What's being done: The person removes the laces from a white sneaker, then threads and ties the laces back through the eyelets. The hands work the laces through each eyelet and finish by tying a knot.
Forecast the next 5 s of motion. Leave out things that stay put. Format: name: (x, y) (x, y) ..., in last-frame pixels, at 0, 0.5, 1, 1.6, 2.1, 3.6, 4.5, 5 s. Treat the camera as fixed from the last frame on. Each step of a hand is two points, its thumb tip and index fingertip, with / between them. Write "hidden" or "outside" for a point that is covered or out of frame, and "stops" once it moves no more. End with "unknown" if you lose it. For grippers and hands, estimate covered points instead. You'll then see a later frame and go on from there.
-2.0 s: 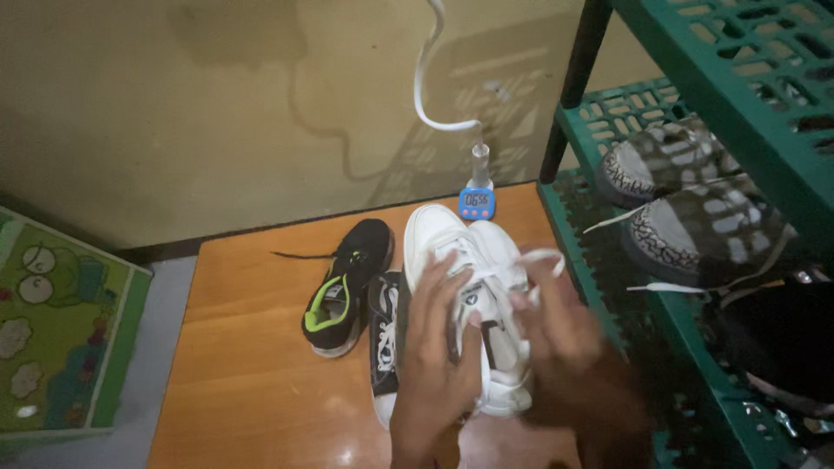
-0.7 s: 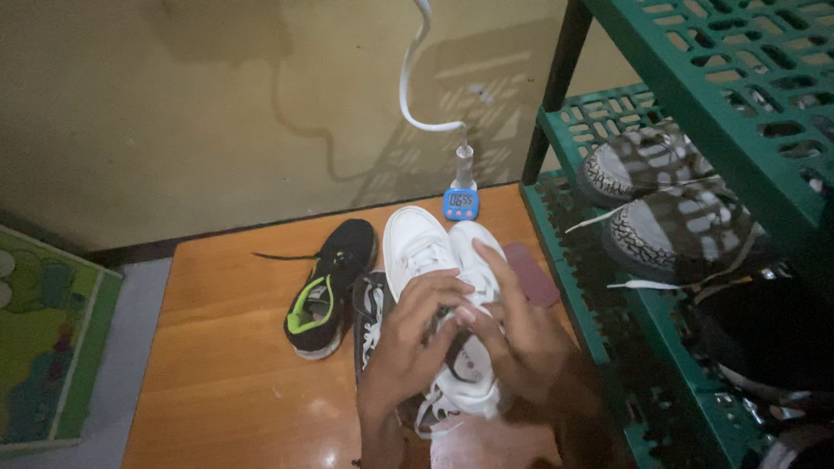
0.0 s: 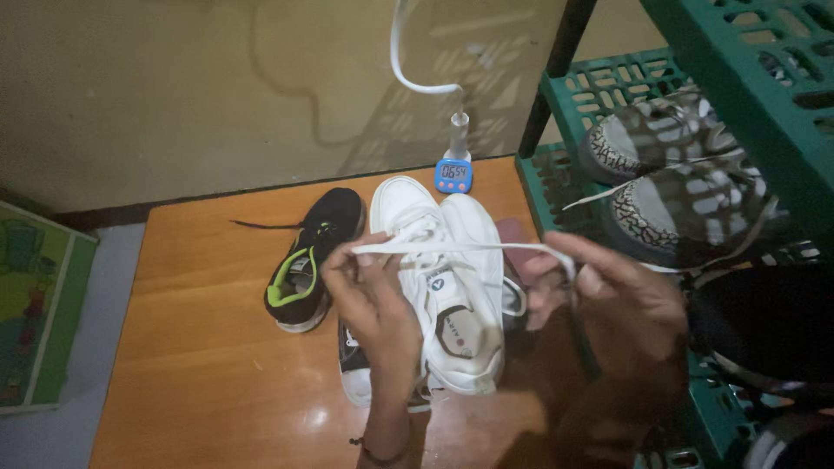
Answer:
white sneaker: (434, 280) (439, 275) (432, 280) (432, 276) (440, 275) (445, 270) (442, 258) (451, 272)
left hand: (366, 256)/(361, 244) (323, 266)/(309, 251) (420, 272)/(341, 231) (476, 300)/(433, 282) (473, 294)/(455, 273) (454, 295)/(455, 283) (476, 301)/(460, 265) (432, 310)/(424, 299)
right hand: (591, 282)/(557, 248) (515, 266)/(499, 250) (530, 247)/(535, 230) (495, 250)/(493, 237) (477, 269)/(473, 253) (476, 302)/(496, 250) (480, 279)/(490, 257) (479, 284)/(494, 263)

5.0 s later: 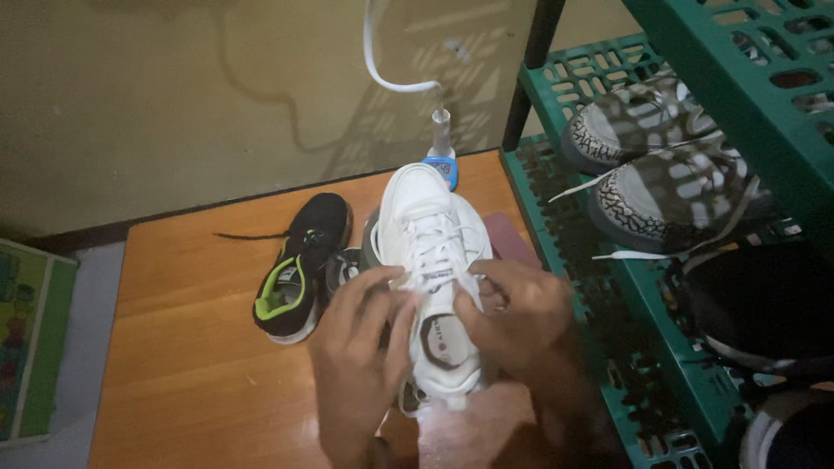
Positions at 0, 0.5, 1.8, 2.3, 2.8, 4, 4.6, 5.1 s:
left hand: (416, 313)/(408, 303) (369, 344)/(369, 335) (447, 315)/(438, 279) (439, 329)/(441, 294) (417, 282)/(412, 280) (434, 360)/(430, 296) (422, 294)/(436, 282) (313, 336)/(249, 302)
right hand: (463, 284)/(478, 262) (475, 275)/(483, 248) (474, 303)/(467, 268) (494, 262)/(477, 264) (496, 267)/(469, 264) (446, 353)/(438, 340) (498, 390)/(490, 353) (434, 339)/(478, 293)

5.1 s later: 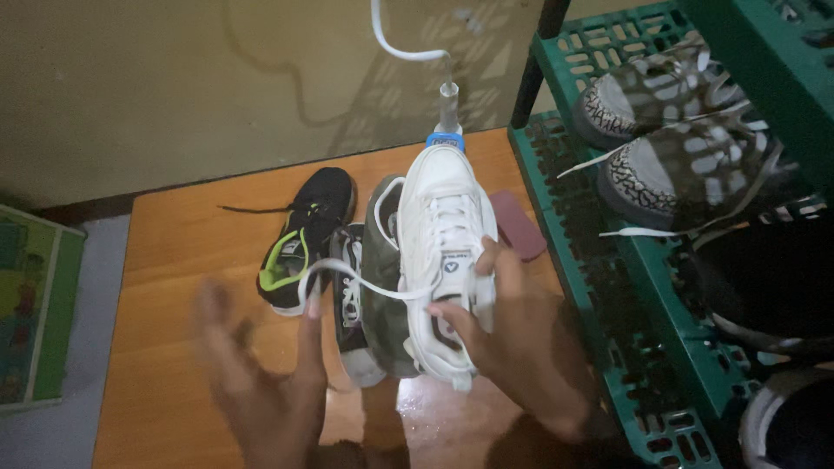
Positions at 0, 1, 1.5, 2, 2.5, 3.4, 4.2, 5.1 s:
white sneaker: (448, 258) (426, 278) (414, 287) (428, 295) (429, 291) (433, 278) (437, 286) (451, 250)
left hand: (315, 312)/(250, 276) (447, 280)/(455, 295) (470, 316)/(460, 271) (394, 277)/(402, 238) (439, 282)/(397, 210) (304, 326)/(269, 280) (435, 288)/(436, 273) (413, 232)/(408, 234)
right hand: (437, 318)/(482, 274) (465, 268)/(467, 276) (467, 291)/(464, 276) (468, 272)/(470, 256) (481, 263)/(464, 253) (520, 249)/(515, 235) (517, 220)/(504, 234) (539, 195)/(522, 212)

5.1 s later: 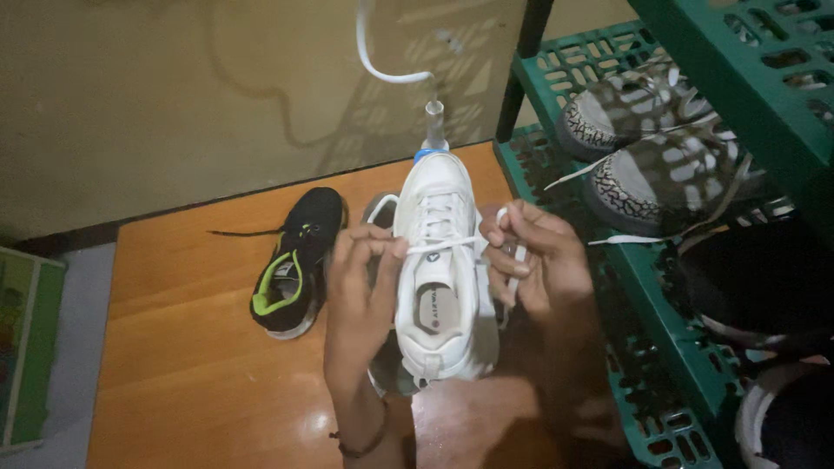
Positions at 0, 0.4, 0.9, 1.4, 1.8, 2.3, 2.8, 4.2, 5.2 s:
white sneaker: (439, 263) (444, 264) (432, 269) (435, 279) (431, 275) (436, 274) (433, 281) (436, 288) (399, 367)
left hand: (401, 247)/(396, 249) (400, 254)/(423, 260) (424, 266)/(414, 252) (429, 263)/(427, 235) (435, 274)/(425, 242) (450, 288)/(409, 246) (427, 266)/(383, 260) (382, 241)/(391, 246) (295, 329)/(299, 305)
right hand: (521, 206)/(506, 222) (494, 226)/(474, 239) (462, 257)/(442, 249) (466, 246)/(454, 223) (459, 233)/(443, 226) (445, 273)/(438, 260) (449, 272)/(434, 261) (493, 319)/(478, 300) (494, 390)/(492, 340)

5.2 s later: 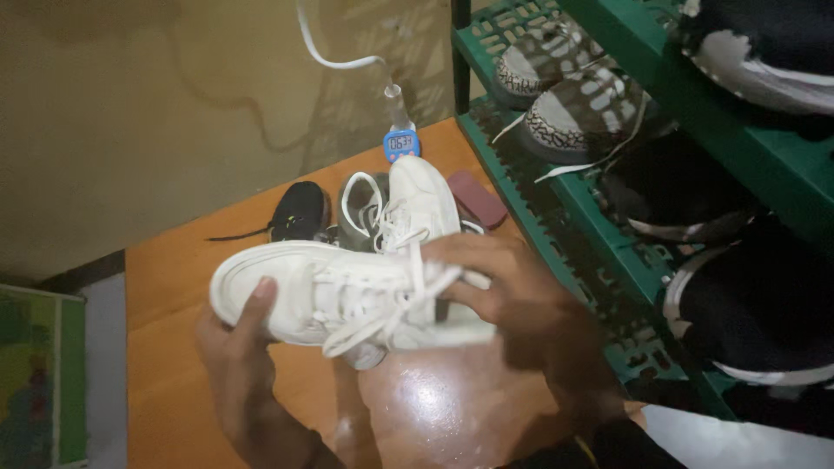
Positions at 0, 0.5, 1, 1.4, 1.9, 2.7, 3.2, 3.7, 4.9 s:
white sneaker: (354, 297) (391, 222) (384, 309) (504, 313) (568, 285) (580, 291) stops
white sneaker: (420, 215) (420, 215) (420, 215) (420, 215) (420, 215) (420, 215) (395, 246) (363, 274) (362, 255)
left hand: (264, 287)/(268, 273) (294, 310)/(309, 256) (284, 339)/(268, 305) (466, 351)/(440, 315) (560, 294)/(547, 282) (379, 284)/(378, 269) (335, 253)/(300, 234) (339, 240)/(312, 211) (354, 269)/(344, 252)
right hand: (438, 301)/(425, 256) (471, 285)/(490, 203) (520, 343)/(533, 298) (535, 319)/(580, 277) (586, 306)/(600, 292) (459, 271)/(488, 238) (368, 197)/(398, 158) (339, 217)/(352, 180) (400, 191)/(399, 182)

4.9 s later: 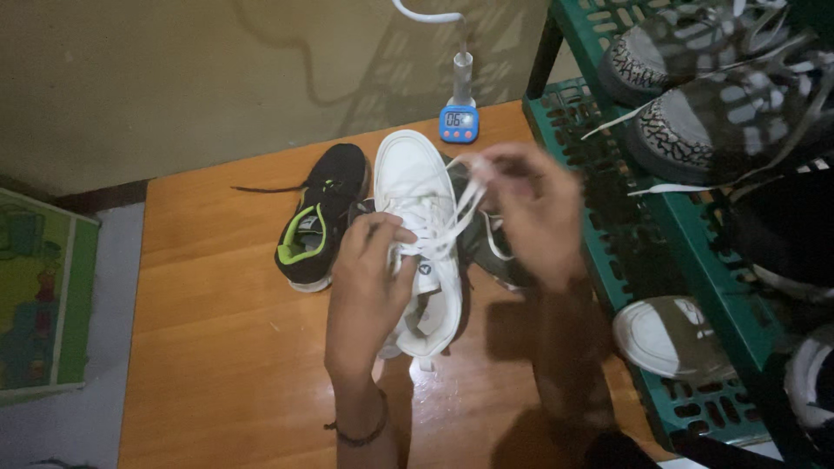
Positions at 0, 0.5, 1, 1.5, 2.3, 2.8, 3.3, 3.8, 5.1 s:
white sneaker: (420, 241) (417, 244) (417, 246) (430, 242) (422, 242) (419, 243) (419, 243) (437, 237) (435, 247)
left hand: (412, 259)/(406, 238) (406, 257)/(400, 246) (246, 251)/(212, 237) (441, 274)/(430, 228) (417, 256)/(416, 240) (409, 262)/(405, 237) (417, 256)/(400, 238) (444, 254)/(429, 240) (420, 260)/(410, 246)
right hand: (486, 177)/(486, 165) (449, 294)/(478, 291) (437, 267)/(433, 248) (497, 176)/(503, 159) (448, 291)/(437, 244) (440, 275)/(439, 246) (434, 258)/(453, 239) (460, 239)/(447, 214) (467, 237)/(454, 230)

